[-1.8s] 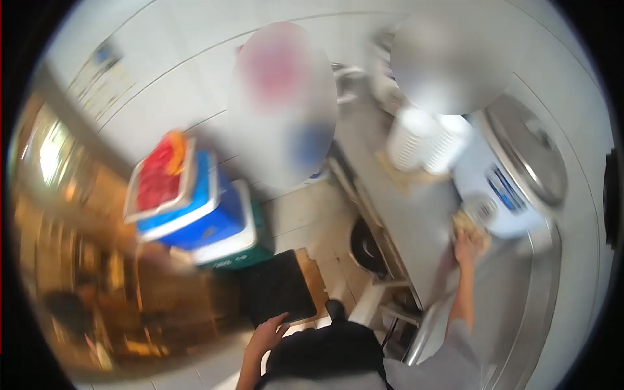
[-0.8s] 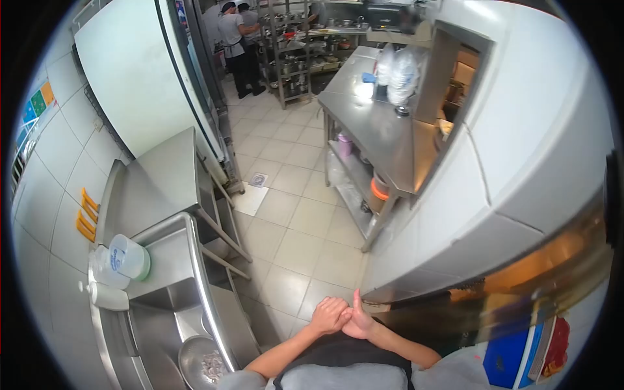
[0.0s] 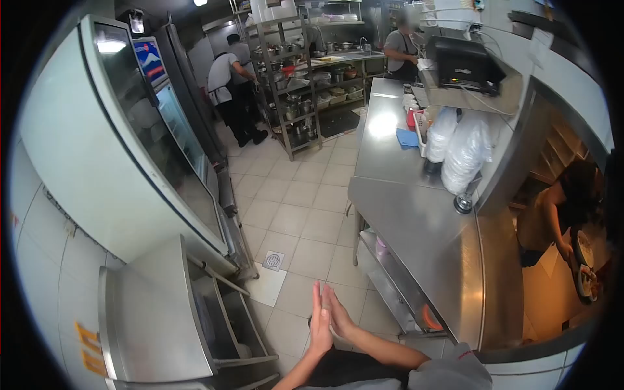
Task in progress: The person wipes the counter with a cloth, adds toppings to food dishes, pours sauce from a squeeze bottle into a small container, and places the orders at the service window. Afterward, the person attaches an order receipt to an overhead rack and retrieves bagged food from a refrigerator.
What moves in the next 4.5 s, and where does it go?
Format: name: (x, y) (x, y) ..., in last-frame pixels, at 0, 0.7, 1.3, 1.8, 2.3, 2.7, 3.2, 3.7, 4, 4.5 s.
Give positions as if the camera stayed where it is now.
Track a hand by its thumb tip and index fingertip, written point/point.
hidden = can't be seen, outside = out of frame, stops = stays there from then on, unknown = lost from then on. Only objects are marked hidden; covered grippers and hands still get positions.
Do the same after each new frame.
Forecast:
blue cloth: (407, 138) (402, 132) (326, 133) (375, 150) (371, 102) (366, 82) (383, 104) (391, 174) (374, 160) (374, 129)
left hand: (323, 308)/(318, 284) (282, 212)/(284, 218) (291, 168)/(292, 171) (288, 149)/(289, 151) (294, 151)/(294, 155) (306, 137)/(305, 141) (328, 124)/(331, 125) (382, 105)/(386, 101) stops
right hand: (330, 292)/(324, 287) (394, 137)/(395, 135) (331, 130)/(329, 126) (361, 152)/(370, 141) (364, 103)/(364, 101) (363, 81)/(366, 76) (376, 98)/(383, 98) (395, 163)/(404, 170) (379, 152)/(386, 156) (365, 124)/(376, 121)

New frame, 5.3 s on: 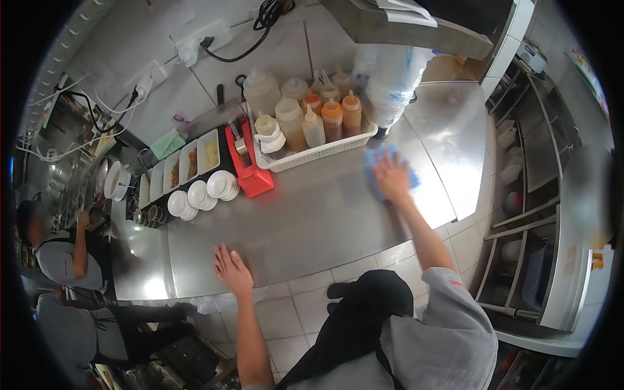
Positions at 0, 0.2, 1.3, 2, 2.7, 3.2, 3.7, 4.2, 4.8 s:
blue cloth: (392, 173) (324, 194) (362, 219) (315, 240) (278, 241) (219, 256) (233, 270) (300, 270) (184, 279)
left hand: (234, 253)/(222, 246) (233, 253)/(222, 246) (233, 255)/(222, 249) (234, 256)/(224, 251) (229, 256)/(219, 250) (223, 267)/(199, 266) (239, 295)/(218, 288) (338, 373)/(342, 374) (249, 339)/(242, 335)
right hand: (374, 170)/(378, 155) (304, 205)/(302, 185) (348, 229)/(348, 208) (296, 258)/(292, 236) (274, 261)/(258, 246) (222, 276)/(207, 270) (233, 291)/(217, 281) (300, 286)/(278, 273) (180, 297)/(172, 283)

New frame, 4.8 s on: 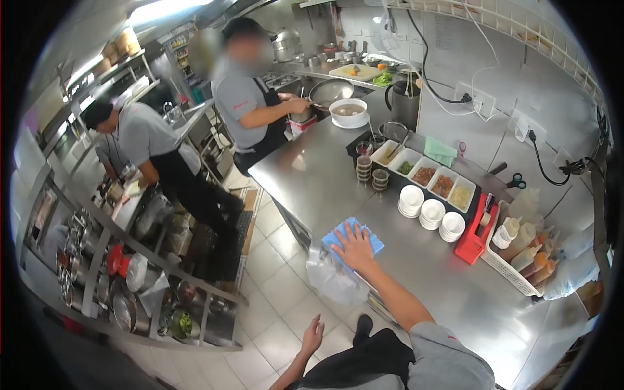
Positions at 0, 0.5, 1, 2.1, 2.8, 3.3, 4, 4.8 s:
blue cloth: (353, 242) (380, 240) (487, 324) (428, 269) (512, 345) (458, 303) (408, 271) (420, 261)
left hand: (322, 324)/(318, 315) (361, 229)/(358, 214) (382, 249)/(381, 224) (381, 251)/(381, 232) (381, 250)/(382, 231) stops
right hand: (332, 247)/(337, 230) (362, 246)/(366, 229) (484, 314)/(498, 313) (406, 263)/(417, 250) (514, 329)/(522, 327) (441, 289)/(455, 283) (384, 262)/(398, 251) (406, 252)/(418, 243)

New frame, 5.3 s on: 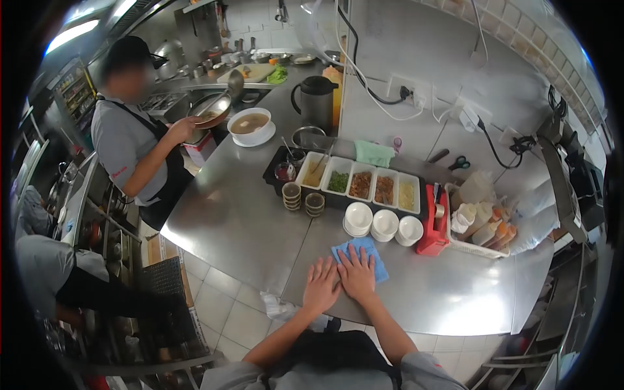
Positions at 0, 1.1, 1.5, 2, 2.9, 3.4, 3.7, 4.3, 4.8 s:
blue cloth: (360, 261) (386, 297) (446, 311) (317, 297) hidden hidden hidden hidden hidden
left hand: (340, 285)/(334, 265) (339, 285)/(335, 266) (328, 307)/(328, 288) (317, 374)/(301, 366) outside outside outside stops
right hand: (340, 268)/(341, 253) (369, 301)/(374, 286) (438, 303)/(447, 293) (304, 316)/(294, 295) outside (307, 382)/(291, 373) (309, 372)/(294, 360) (312, 355)/(300, 338) (317, 331)/(310, 309)

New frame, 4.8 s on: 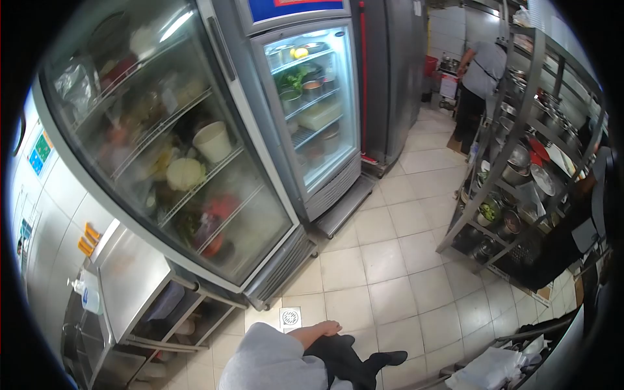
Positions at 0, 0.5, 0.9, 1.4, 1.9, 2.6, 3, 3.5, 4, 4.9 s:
blue cloth: hidden outside (542, 374) (542, 373) outside outside outside outside stops
left hand: (343, 328)/(338, 329) (380, 338)/(375, 335) (430, 336)/(425, 333) (437, 327)/(433, 323) (432, 296)/(430, 293) (449, 307)/(448, 306) (498, 336)/(500, 341) unknown
right hand: (503, 378)/(517, 384) (522, 376)/(533, 383) (545, 354)/(552, 361) (538, 360)/(552, 358) outside/(525, 387) outside unknown

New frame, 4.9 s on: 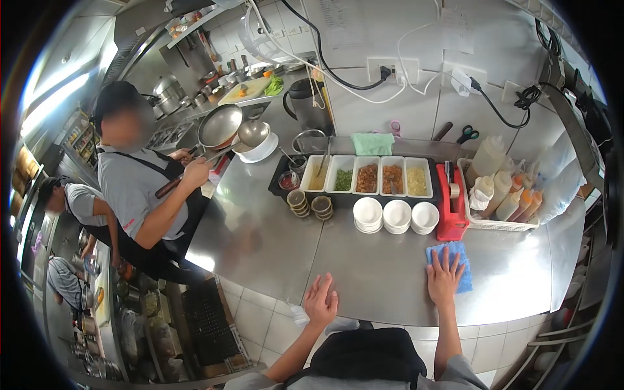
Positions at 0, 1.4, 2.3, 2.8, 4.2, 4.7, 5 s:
left hand: (334, 293)/(330, 277) (401, 305)/(408, 259) (335, 268)/(327, 233) (349, 291)/(336, 265) (327, 289)/(329, 286) stops
right hand: (431, 268)/(435, 255) (417, 291)/(419, 260) (358, 304)/(353, 272) (437, 248)/(441, 233) (439, 263)/(445, 251) stops

